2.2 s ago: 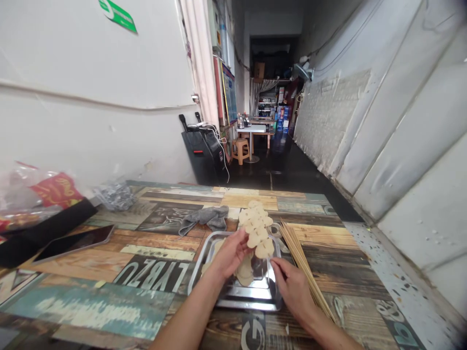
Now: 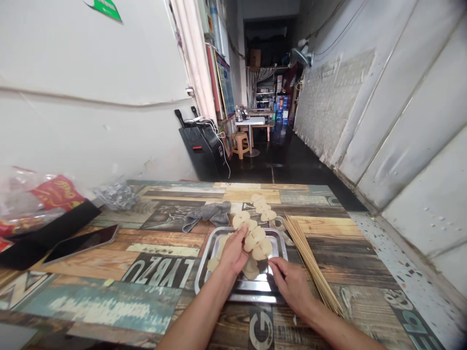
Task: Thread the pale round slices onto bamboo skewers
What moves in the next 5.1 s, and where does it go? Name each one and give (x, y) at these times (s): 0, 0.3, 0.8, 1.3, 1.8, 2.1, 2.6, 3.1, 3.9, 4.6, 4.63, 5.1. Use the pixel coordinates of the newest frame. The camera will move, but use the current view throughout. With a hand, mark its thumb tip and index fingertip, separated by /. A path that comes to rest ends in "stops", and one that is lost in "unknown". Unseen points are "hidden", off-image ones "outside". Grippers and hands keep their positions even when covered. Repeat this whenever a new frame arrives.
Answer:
bamboo skewer loaded with pale slices: (253, 237) (254, 236) (250, 240) (249, 239) (249, 236) (258, 229) (253, 232) (255, 233) (266, 206) (262, 206) stops
left hand: (249, 225)/(252, 226) (249, 225)/(252, 226) (238, 221)/(241, 218) (234, 218)/(239, 216) (229, 217)/(239, 215) (227, 218)/(235, 215) (230, 217)/(236, 212) (228, 215)/(237, 213) (234, 221)/(233, 217) (248, 243)/(246, 244) (249, 245)/(247, 245) (250, 259)/(249, 253)
right hand: (272, 264)/(267, 265) (272, 263)/(267, 265) (271, 267)/(265, 266) (273, 266)/(267, 265) (274, 264)/(269, 264) (276, 257)/(271, 265) (273, 256)/(269, 267) (275, 261)/(272, 266) (287, 218)/(284, 224) (305, 240)/(306, 244) (306, 239)/(306, 244) (309, 225)/(306, 230)

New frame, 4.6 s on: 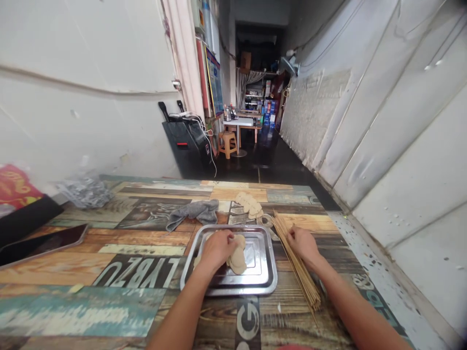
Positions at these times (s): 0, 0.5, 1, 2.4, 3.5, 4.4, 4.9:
thin bamboo skewer: hidden (295, 233) (312, 217) (265, 267) stops
pale round slice: hidden (235, 251) (239, 247) (242, 225) stops
left hand: (237, 242)/(235, 242) (238, 254)/(238, 250) (242, 252)/(242, 252) (239, 224)/(238, 223) stops
right hand: (290, 234)/(290, 239) (294, 221)/(291, 226) (313, 217)/(308, 217) (258, 257)/(253, 261) stops

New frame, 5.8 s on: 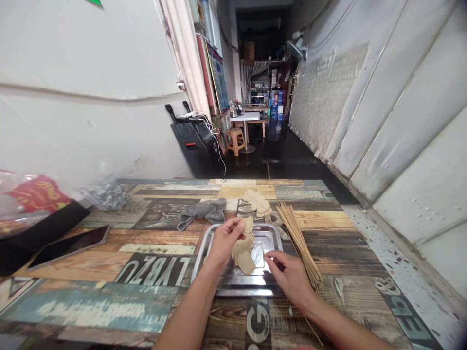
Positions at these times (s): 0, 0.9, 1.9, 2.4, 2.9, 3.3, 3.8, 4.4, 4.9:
thin bamboo skewer: (276, 268) (277, 267) (272, 266) (272, 266) (272, 265) (273, 264) (273, 263) (263, 261) (264, 249)
pale round slice: (247, 226) (249, 226) (245, 228) (247, 230) (249, 229) (250, 230) (250, 228) (240, 223) (259, 234)
left hand: (245, 223)/(246, 220) (251, 228)/(250, 227) (247, 226)/(246, 226) (247, 226)/(247, 228) (249, 228)/(249, 227) (252, 231)/(252, 229) (249, 226)/(250, 228) (240, 223)/(239, 222) (257, 232)/(256, 232)

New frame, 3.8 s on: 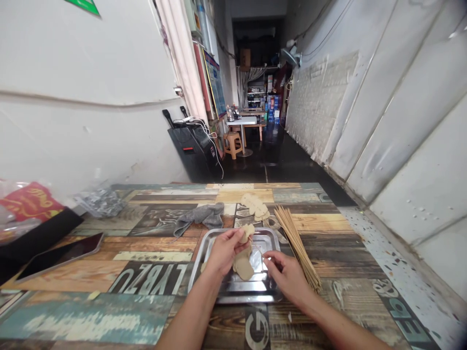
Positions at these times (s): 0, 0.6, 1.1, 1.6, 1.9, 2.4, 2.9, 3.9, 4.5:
thin bamboo skewer: (271, 267) (261, 266) (262, 253) (265, 254) (265, 254) (265, 252) (270, 247) stops
pale round slice: (247, 232) (238, 227) (257, 238) (257, 236) (256, 238) (258, 235) (264, 230) stops
left hand: (246, 230)/(248, 232) (238, 227)/(237, 226) (255, 236)/(253, 236) (257, 237)/(254, 239) (257, 240)/(254, 239) (247, 230)/(246, 229) (239, 271)/(250, 258) (243, 275)/(251, 276) (234, 279)/(249, 271)
right hand: (266, 260)/(261, 259) (263, 265)/(256, 266) (267, 258)/(260, 257) (268, 256)/(262, 258) (267, 258)/(260, 260) (270, 255)/(264, 257) (274, 250)/(268, 251) stops

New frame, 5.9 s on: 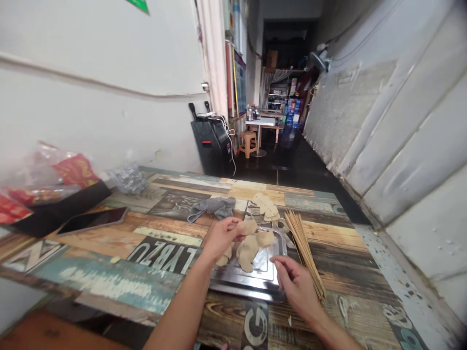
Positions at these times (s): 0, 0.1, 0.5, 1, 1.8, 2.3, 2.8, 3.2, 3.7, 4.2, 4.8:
thin bamboo skewer: (272, 259) (266, 266) (264, 268) (264, 266) (264, 264) (264, 264) (264, 264) (265, 264) (267, 262) stops
pale round slice: (266, 238) (255, 248) (254, 249) (255, 248) (254, 246) (254, 247) (255, 246) (254, 246) (257, 243) (261, 240) (260, 244)
pale round slice: (247, 227) (239, 220) (231, 214) (232, 213) (234, 213) (233, 214) (237, 213) (239, 215) (249, 219) (259, 227) (254, 231)
left hand: (246, 227)/(243, 226) (240, 219)/(238, 218) (229, 212)/(228, 212) (231, 212)/(229, 211) (230, 212)/(229, 213) (230, 214)/(229, 214) (234, 214)/(233, 215) (236, 215)/(235, 217) (247, 220)/(246, 221) (257, 226)/(255, 228) (260, 230)/(258, 230)
right hand: (276, 263)/(269, 263) (270, 270)/(264, 271) (267, 270)/(261, 272) (268, 269)/(261, 271) (269, 268)/(261, 270) (268, 268)/(261, 272) (268, 267)/(261, 270) (269, 267)/(262, 270) (271, 263)/(264, 265) stops

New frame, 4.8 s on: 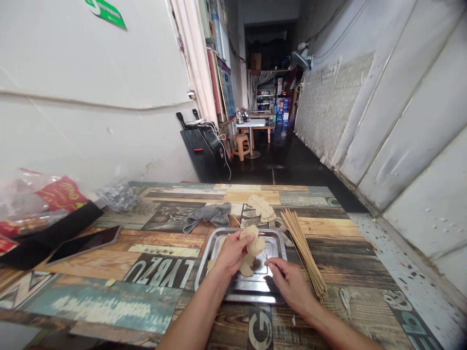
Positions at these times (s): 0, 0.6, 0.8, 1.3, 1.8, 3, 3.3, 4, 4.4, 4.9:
thin bamboo skewer: (267, 262) (275, 250) (275, 250) (263, 270) stops
pale round slice: (257, 246) (268, 233) (267, 233) (250, 254) stops
pale round slice: (250, 234) (263, 221) (262, 222) (244, 239) stops
pale round slice: hidden (245, 260) (246, 258) (227, 221) (224, 217) (224, 218) (224, 218) stops
left hand: (255, 233)/(254, 232) (243, 265)/(245, 256) (241, 262)/(243, 257) (228, 221)/(226, 220) (223, 219)/(221, 217) (221, 218)/(219, 216) (222, 218)/(221, 217) (227, 218)/(224, 216) (230, 219)/(228, 216) (225, 218)/(222, 217)
right hand: (271, 263)/(263, 264) (279, 253)/(273, 252) (279, 253)/(272, 253) (268, 272)/(261, 273) stops

